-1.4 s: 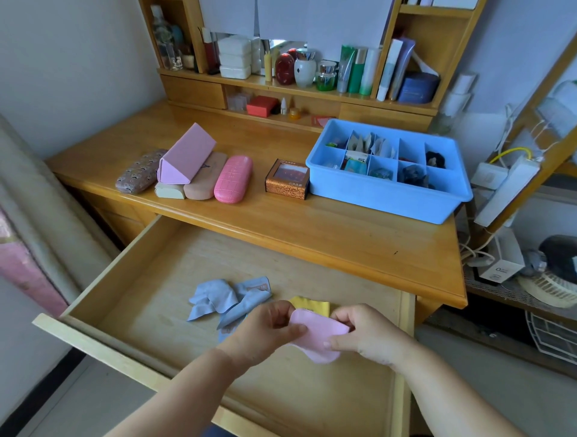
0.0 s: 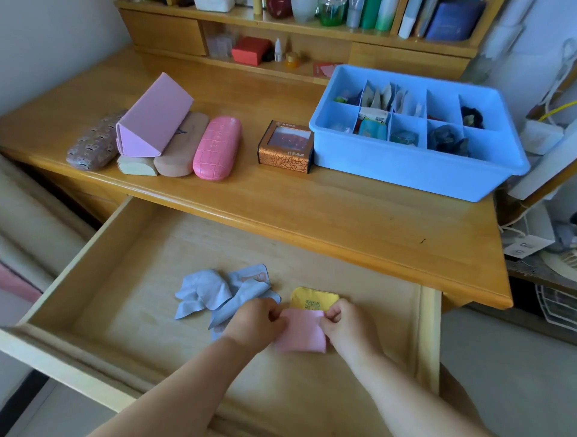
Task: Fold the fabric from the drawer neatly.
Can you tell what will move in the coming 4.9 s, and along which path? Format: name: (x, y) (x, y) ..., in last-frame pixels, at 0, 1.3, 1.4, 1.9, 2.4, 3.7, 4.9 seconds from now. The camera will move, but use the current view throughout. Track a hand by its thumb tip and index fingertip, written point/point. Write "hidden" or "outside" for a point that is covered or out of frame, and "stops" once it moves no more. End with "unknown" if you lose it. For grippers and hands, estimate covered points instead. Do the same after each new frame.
pink cleaning cloth: (300, 331) (310, 361) (307, 360) (317, 329) (314, 313) stops
light blue cleaning cloth with dark print: (202, 292) (202, 292) (202, 292) (202, 292) (202, 292) (206, 282) (338, 354)
grey-blue cleaning cloth: (239, 302) (239, 302) (239, 302) (239, 302) (239, 302) (249, 311) hidden
left hand: (284, 317)/(274, 324) (309, 331)/(305, 340) (317, 336)/(313, 341) (304, 330)/(299, 327) (299, 311)/(289, 299) (198, 267)/(195, 282) (290, 303)/(302, 300)
right hand: (320, 318)/(325, 318) (318, 354)/(331, 345) (315, 356)/(318, 325) (334, 332)/(331, 337) (333, 318)/(340, 323) (256, 333)/(248, 321) (351, 322)/(343, 327)

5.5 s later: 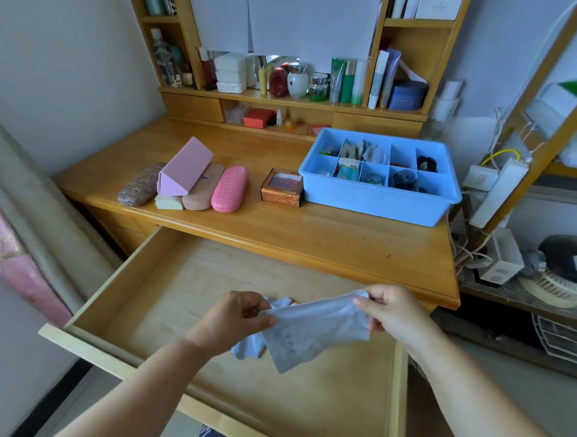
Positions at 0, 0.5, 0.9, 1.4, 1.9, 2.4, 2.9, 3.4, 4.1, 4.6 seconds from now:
light blue cleaning cloth with dark print: (314, 328) (329, 344) (319, 328) (314, 286) (299, 323) (305, 322) (315, 326) (312, 303) (309, 316) (309, 316)
left hand: (274, 318)/(266, 322) (330, 318)/(326, 319) (299, 301)/(294, 307) (274, 277)/(277, 276) (271, 330)/(272, 337) (282, 307)/(283, 296) (313, 312)/(321, 296) (305, 297)/(292, 303) (294, 302)/(295, 293) (272, 300)/(290, 305)
right hand: (353, 298)/(351, 306) (315, 307)/(331, 319) (343, 329)/(358, 337) (349, 287)/(345, 291) (333, 341)/(332, 346) (336, 316)/(336, 309) (338, 314)/(338, 312) (311, 275)/(313, 277) (323, 298)/(314, 300) (340, 298)/(330, 304)

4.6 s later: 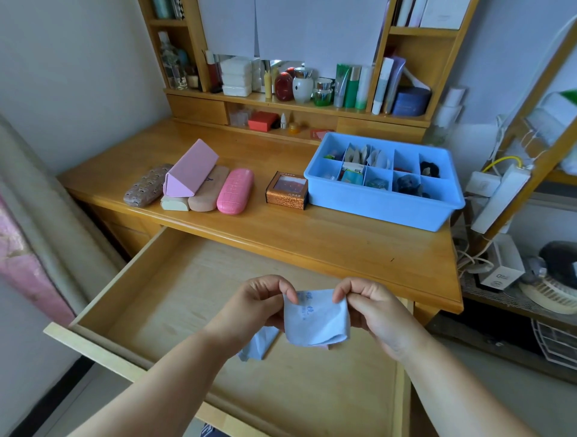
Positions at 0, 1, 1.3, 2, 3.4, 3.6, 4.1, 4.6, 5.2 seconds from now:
light blue cleaning cloth with dark print: (316, 318) (315, 364) (311, 321) (309, 322) (308, 329) stops
grey-blue cleaning cloth: (261, 342) (261, 342) (261, 342) (261, 342) (251, 297) (261, 299) (296, 295) (301, 319) (321, 317)
left hand: (278, 301)/(296, 307) (319, 361)/(314, 360) (294, 323)/(303, 320) (289, 328)/(306, 331) (241, 288)/(240, 286) (246, 289)/(245, 286) (274, 306)/(274, 304) (281, 311)/(279, 313) (323, 333)/(325, 304)
right hand: (345, 300)/(336, 307) (322, 359)/(327, 365) (326, 330)/(320, 331) (325, 342)/(321, 319) (277, 287)/(278, 292) (282, 297)/(285, 295) (326, 314)/(325, 314) (326, 320)/(328, 316) (331, 317)/(334, 316)

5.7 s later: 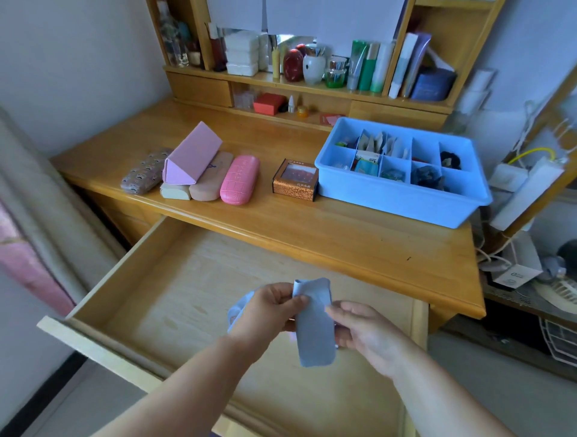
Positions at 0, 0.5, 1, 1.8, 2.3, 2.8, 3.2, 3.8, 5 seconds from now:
grey-blue cleaning cloth: (315, 323) (322, 315) (304, 322) (278, 341) (273, 340) (275, 350) stops
grey-blue cleaning cloth: (239, 310) (239, 310) (239, 310) (239, 310) (249, 300) (280, 311) (313, 328) (322, 323) (315, 310)
left hand: (303, 298)/(312, 304) (306, 314)/(314, 314) (301, 320)/(300, 297) (272, 334)/(275, 313) (241, 302)/(241, 301) (277, 295)/(273, 298) (298, 308)/(293, 310) (305, 309)/(320, 323) (279, 290)/(278, 270)
right hand: (323, 306)/(312, 313) (329, 316)/(321, 313) (335, 314)/(330, 325) (291, 343)/(293, 329) (293, 342)/(285, 337) (306, 298)/(299, 289) (330, 304)/(328, 308) (332, 301)/(330, 310) (336, 314)/(337, 273)

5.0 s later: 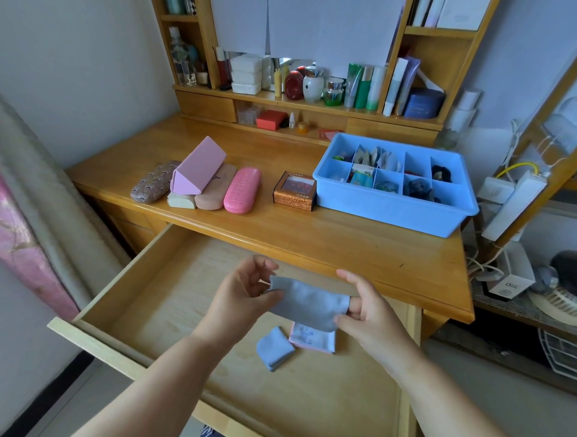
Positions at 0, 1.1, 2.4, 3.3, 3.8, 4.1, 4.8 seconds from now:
grey-blue cleaning cloth: (308, 304) (309, 308) (322, 327) (286, 331) (273, 317) (271, 329) (274, 338)
left hand: (278, 293)/(277, 273) (289, 272)/(295, 259) (306, 344)/(322, 334) (289, 329)/(292, 302) (265, 319)/(263, 319) (262, 332)/(263, 327) (268, 364)/(280, 358)
right hand: (331, 316)/(332, 277) (311, 298)/(329, 320) (317, 311)/(312, 316) (294, 334)/(297, 320) (283, 309)/(287, 296) (287, 332)/(280, 325) (287, 343)/(278, 340)

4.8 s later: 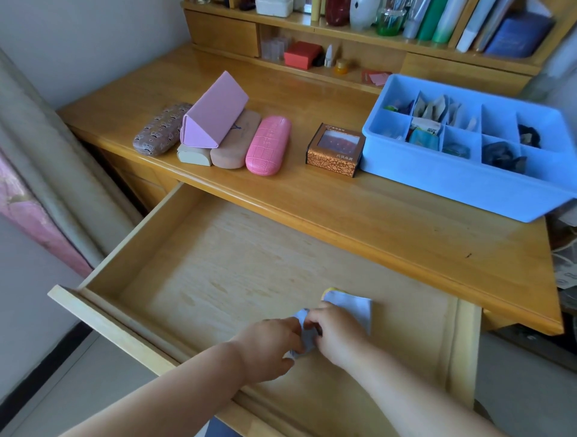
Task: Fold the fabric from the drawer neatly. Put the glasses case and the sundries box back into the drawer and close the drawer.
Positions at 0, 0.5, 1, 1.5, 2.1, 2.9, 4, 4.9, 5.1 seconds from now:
grey-blue cleaning cloth: (303, 338) (306, 336) (320, 324) (341, 331) (342, 341) (349, 344) (322, 314) (295, 309) hidden
grey-blue cleaning cloth: (304, 328) (306, 332) (322, 321) (342, 328) (343, 336) (349, 340) (323, 312) (297, 307) hidden
left hand: (293, 351)/(306, 343) (304, 324)/(295, 309) (316, 316)/(305, 309) (336, 318)/(338, 294) (339, 311)/(325, 312) (337, 343)/(331, 312) (298, 310)/(294, 288) (178, 171)/(174, 163) (165, 151)/(145, 129)
right hand: (314, 327)/(303, 323) (372, 309)/(372, 306) (328, 337)/(330, 309) (354, 317)/(355, 308) (349, 322)/(355, 311) (358, 353)/(353, 343) (331, 327)/(337, 314) (283, 212)/(276, 204) (285, 220)/(276, 208)

